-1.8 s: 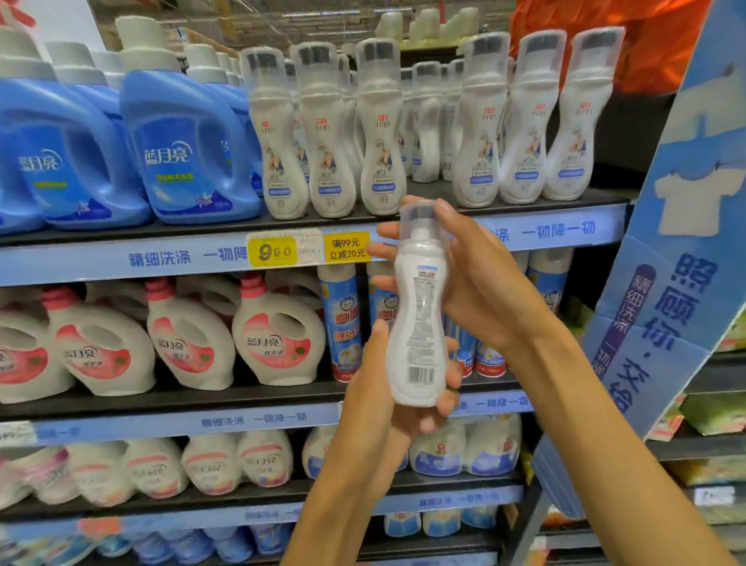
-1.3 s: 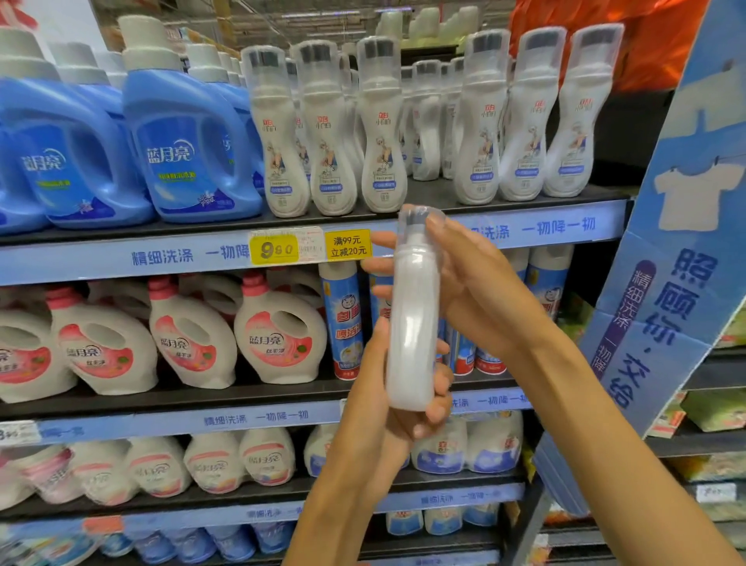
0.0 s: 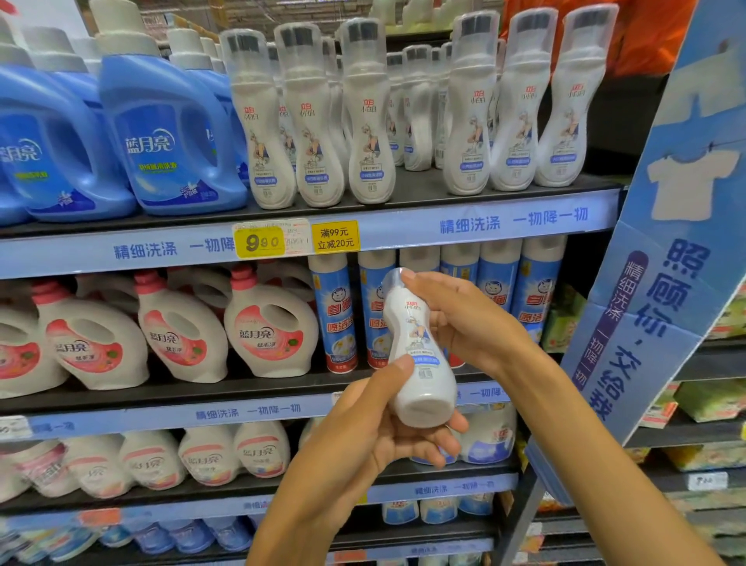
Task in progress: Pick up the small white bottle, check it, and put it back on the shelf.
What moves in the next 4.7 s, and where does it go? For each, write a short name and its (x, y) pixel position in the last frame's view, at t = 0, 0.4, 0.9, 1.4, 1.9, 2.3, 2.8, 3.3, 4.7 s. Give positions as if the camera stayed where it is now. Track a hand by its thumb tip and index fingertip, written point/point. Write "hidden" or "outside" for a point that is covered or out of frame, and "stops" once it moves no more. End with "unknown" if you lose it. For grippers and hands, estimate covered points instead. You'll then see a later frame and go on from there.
small white bottle: (416, 348) (413, 324) (419, 319) (419, 302) (416, 307) (420, 304) (434, 259) (436, 105) (422, 111)
left hand: (418, 352)/(452, 386) (430, 368)/(440, 355) (410, 366)/(405, 320) (416, 349)/(417, 328) (389, 333)/(427, 335) (388, 327)/(444, 340) (418, 294)/(443, 303) (429, 187)/(412, 155) (420, 176)/(397, 144)
right hand: (399, 274)/(387, 293) (412, 274)/(399, 238) (425, 345)/(418, 256) (400, 294)/(411, 226) (408, 264)/(406, 226) (428, 248)/(413, 212) (437, 237)/(445, 169) (439, 106)/(464, 25) (418, 98)/(443, 65)

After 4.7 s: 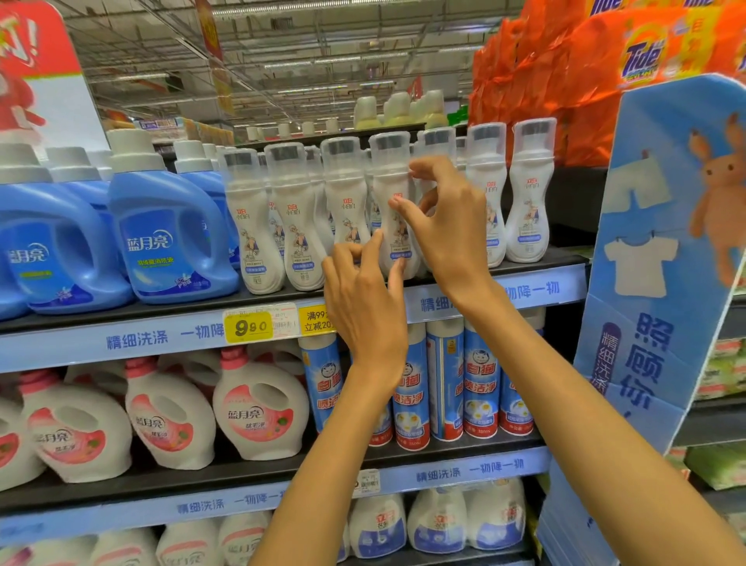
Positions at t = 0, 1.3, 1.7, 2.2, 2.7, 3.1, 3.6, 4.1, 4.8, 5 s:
small white bottle: (437, 175) (451, 234) (451, 331) (448, 377) (433, 389) (439, 440) (424, 389) (410, 381) (426, 370) (427, 351)
left hand: (399, 259)/(376, 232) (456, 281)/(452, 258) (428, 358)/(462, 355) (428, 384)/(470, 401) (403, 388)/(498, 430) (417, 420)/(495, 488) (415, 434)/(446, 425) (451, 430)/(402, 373) (411, 407)/(446, 398) (443, 404)/(449, 379)
right hand: (391, 196)/(411, 168) (435, 201)/(469, 141) (444, 256)/(436, 225) (430, 276)/(425, 284) (411, 301)/(400, 315) (398, 364)/(402, 409) (415, 321)/(396, 293) (405, 407)/(391, 300) (425, 314)/(405, 276) (424, 302)/(423, 251)

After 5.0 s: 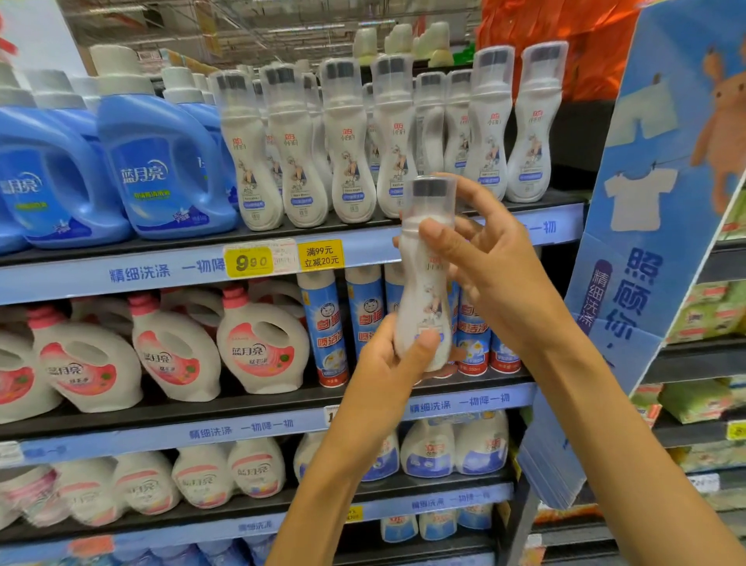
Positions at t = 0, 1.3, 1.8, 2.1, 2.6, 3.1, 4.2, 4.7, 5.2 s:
small white bottle: (424, 275) (447, 134) stops
small white bottle: (488, 126) (488, 126) (488, 126) (488, 126) (488, 126) (496, 125) (448, 290) (470, 297) (463, 314)
left hand: (438, 324)/(444, 308) (454, 204)/(417, 175) (449, 206)/(415, 167) (448, 205)/(417, 166) (471, 199)/(449, 159) (472, 205)/(456, 172) (455, 311)/(463, 314) (468, 354)/(480, 343) (436, 326)/(510, 372)
right hand: (422, 226)/(423, 180) (455, 123)/(473, 92) (442, 135)/(465, 82) (438, 136)/(464, 84) (475, 112)/(522, 75) (480, 123)/(533, 67) (467, 225)/(450, 196) (482, 200)/(449, 215) (476, 206)/(427, 239)

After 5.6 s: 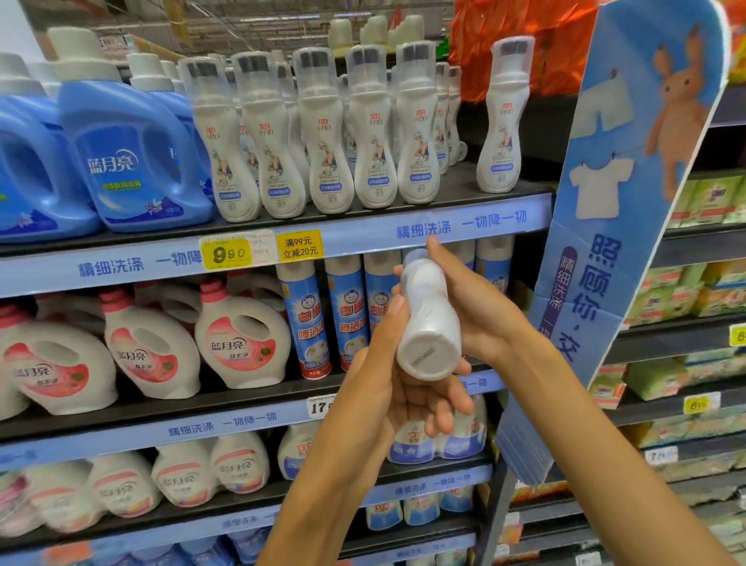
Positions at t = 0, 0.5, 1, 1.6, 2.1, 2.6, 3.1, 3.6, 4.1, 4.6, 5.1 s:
small white bottle: (427, 317) (416, 264) (419, 256) (423, 250) (447, 259) (420, 267) (440, 243) (479, 187) (472, 133) (480, 121) (473, 120)
left hand: (401, 304)/(475, 373) (418, 300)/(406, 293) (420, 303)/(422, 292) (449, 308)/(436, 274) (429, 287)/(458, 291) (450, 308)/(451, 296) (463, 299)/(430, 268) (472, 256)/(471, 245) (497, 206)/(439, 180) (481, 198)/(447, 170) (476, 197)/(441, 168)
right hand: (423, 239)/(389, 268) (455, 188)/(425, 183) (433, 231)/(424, 177) (420, 270)/(403, 200) (458, 191)/(422, 184) (439, 220)/(410, 202) (453, 193)/(433, 181) (498, 137)/(457, 136) (471, 91)/(475, 61) (490, 88)/(507, 54) (467, 108)/(497, 53)

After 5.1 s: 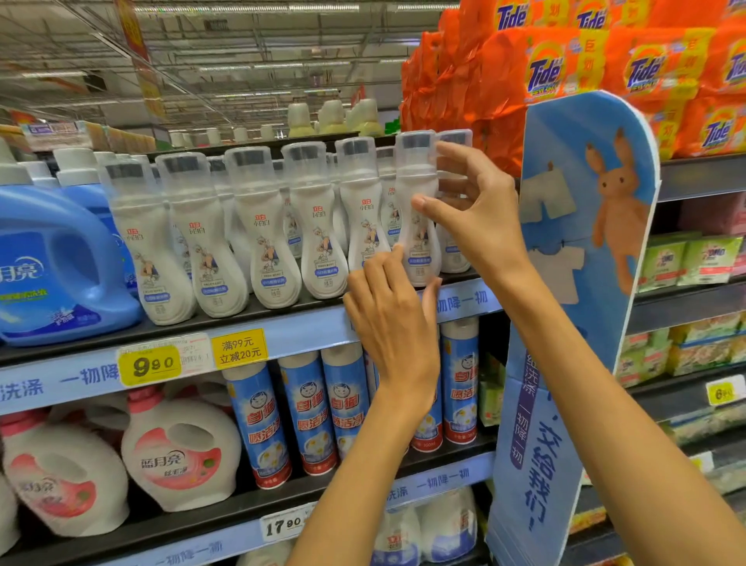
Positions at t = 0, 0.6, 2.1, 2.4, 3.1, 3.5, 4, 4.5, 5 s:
small white bottle: (455, 202) (455, 202) (423, 336) (395, 345) (400, 376) (392, 371) (394, 364) (391, 360) (398, 376)
left hand: (432, 280)/(393, 254) (425, 276)/(397, 243) (435, 409)/(426, 370) (384, 405)/(406, 373) (447, 445)/(428, 419) (361, 409)/(420, 394) (402, 429)/(423, 401) (385, 412)/(421, 388) (374, 422)/(409, 406)
right hand: (413, 198)/(437, 146) (410, 196)/(431, 159) (430, 280)/(411, 258) (403, 277)/(393, 263) (385, 283)/(367, 256) (399, 278)/(373, 250) (404, 279)/(382, 243) (401, 288)/(378, 258) (409, 289)/(386, 281)

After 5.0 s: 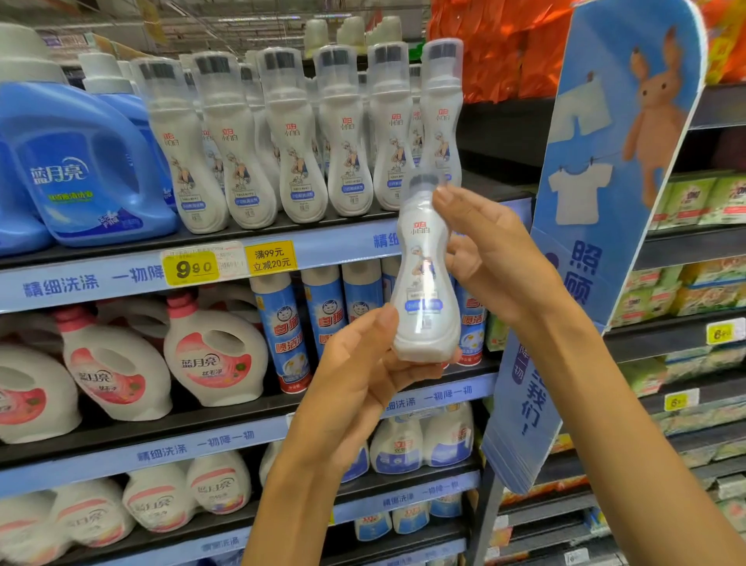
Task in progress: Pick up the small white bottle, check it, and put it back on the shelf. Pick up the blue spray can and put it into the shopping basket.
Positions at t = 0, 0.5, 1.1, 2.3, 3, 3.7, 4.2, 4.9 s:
small white bottle: (424, 271) (427, 240) (414, 249) (496, 120) (487, 124) stops
blue spray can: (470, 320) (470, 320) (470, 320) (470, 320) (470, 320) (470, 320) (473, 303) (440, 378)
left hand: (404, 303)/(433, 299) (437, 311)/(428, 279) (441, 307)/(408, 260) (483, 184)/(477, 160) (470, 214)/(482, 174) (418, 331)/(432, 311) (435, 350)/(438, 326) (451, 410)/(444, 393)
right hand: (438, 193)/(414, 191) (449, 189)/(446, 144) (415, 271)/(409, 184) (492, 105)/(517, 56) (483, 161)/(513, 83) (468, 305)/(487, 272) (469, 287)/(487, 271) (436, 337)/(457, 318)

